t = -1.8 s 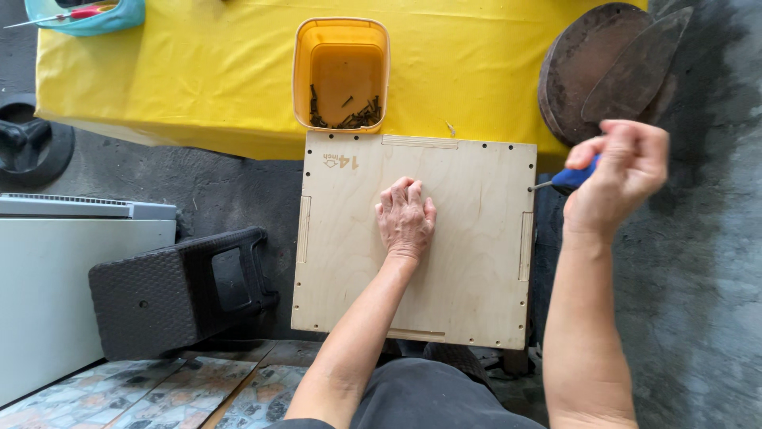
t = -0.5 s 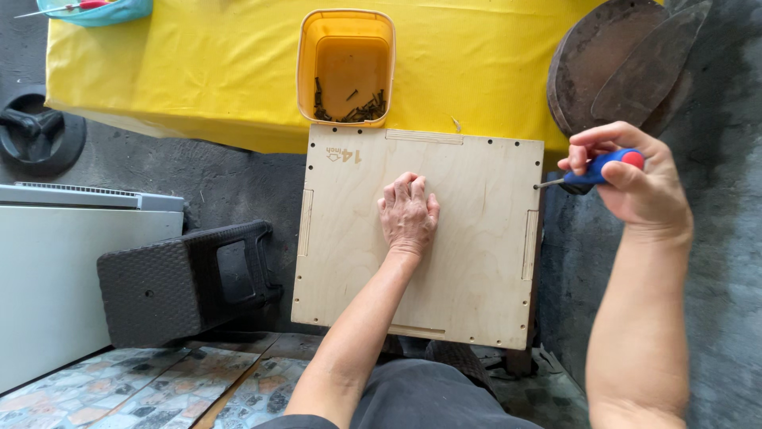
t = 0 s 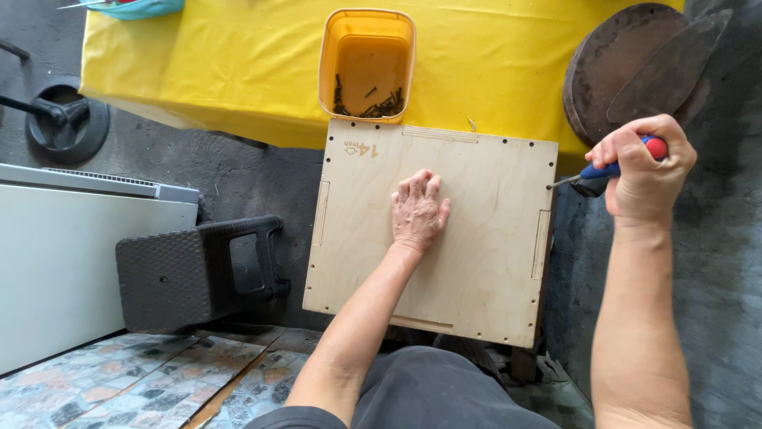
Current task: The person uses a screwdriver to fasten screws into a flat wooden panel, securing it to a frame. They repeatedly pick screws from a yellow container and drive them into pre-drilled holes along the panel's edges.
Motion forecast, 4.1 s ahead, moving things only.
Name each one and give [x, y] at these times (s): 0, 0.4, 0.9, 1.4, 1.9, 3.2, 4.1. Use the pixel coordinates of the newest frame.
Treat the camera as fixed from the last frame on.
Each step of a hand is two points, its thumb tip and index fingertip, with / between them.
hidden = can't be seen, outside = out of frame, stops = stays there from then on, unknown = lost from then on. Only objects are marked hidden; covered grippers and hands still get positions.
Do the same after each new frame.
blue and red screwdriver: [610, 167] [597, 159] [577, 170] [581, 167] [592, 162] [599, 164] [589, 187]
left hand: [446, 205]/[438, 178] [443, 224]/[438, 198] [441, 227]/[437, 200] [439, 223]/[437, 198] [436, 220]/[434, 199] [437, 219]/[432, 200] [432, 236]/[428, 213]
right hand: [625, 132]/[626, 149] [632, 123]/[610, 134] [601, 139]/[591, 129] [627, 101]/[614, 109] [581, 139]/[582, 133] [633, 121]/[625, 133] [655, 141]/[647, 150]

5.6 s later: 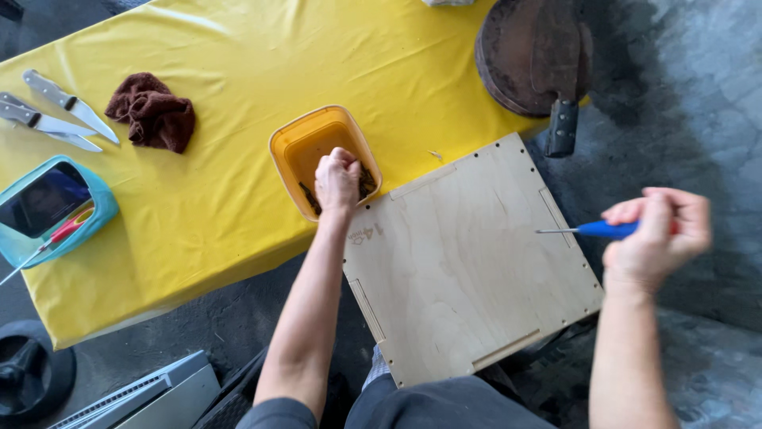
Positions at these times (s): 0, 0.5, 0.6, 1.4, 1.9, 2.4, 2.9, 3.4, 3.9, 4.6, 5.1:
blue and red screwdriver: [605, 229] [713, 291] [731, 299] [737, 301] [723, 305] [711, 292] [707, 288] [716, 304] [700, 285] [705, 285] [701, 291]
small dark screw: hidden [570, 272] [580, 273] [585, 273] [655, 302] [638, 296] [652, 303] [659, 311] [649, 304] [648, 304] [659, 311]
left hand: [358, 167]/[352, 164] [570, 276]/[568, 270] [582, 277]/[580, 271] [581, 274]/[583, 272] [572, 288]/[569, 262] [571, 291]/[569, 268] [567, 297]/[566, 278] stops
right hand: [654, 192]/[648, 202] outside outside outside [759, 270]/[749, 278] outside/[751, 262] [721, 258]/[722, 251] [722, 277]/[747, 279] [708, 284]/[707, 266] [679, 268]/[697, 263] [713, 307]/[691, 267]

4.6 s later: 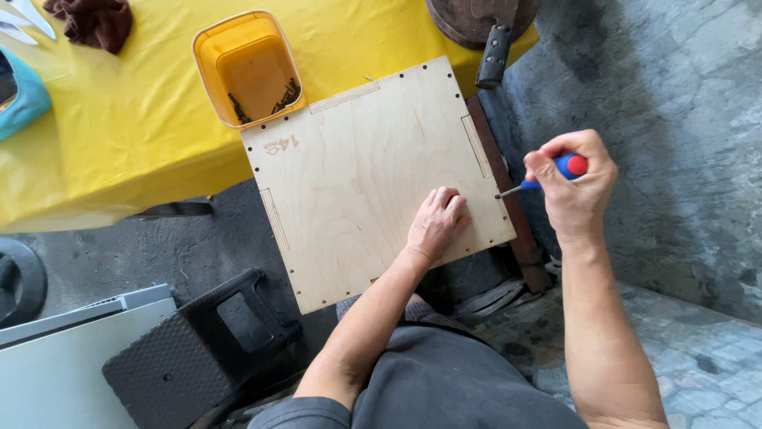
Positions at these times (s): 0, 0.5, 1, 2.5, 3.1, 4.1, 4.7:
blue and red screwdriver: [549, 175] [535, 174] [543, 183] [534, 172] [528, 181] [531, 181] [539, 176]
right hand: [526, 157]/[544, 152] [537, 184]/[535, 154] [540, 148]/[551, 149] [527, 177]/[542, 130] [518, 159]/[517, 151] [531, 198]/[515, 176] [530, 154]/[554, 159]

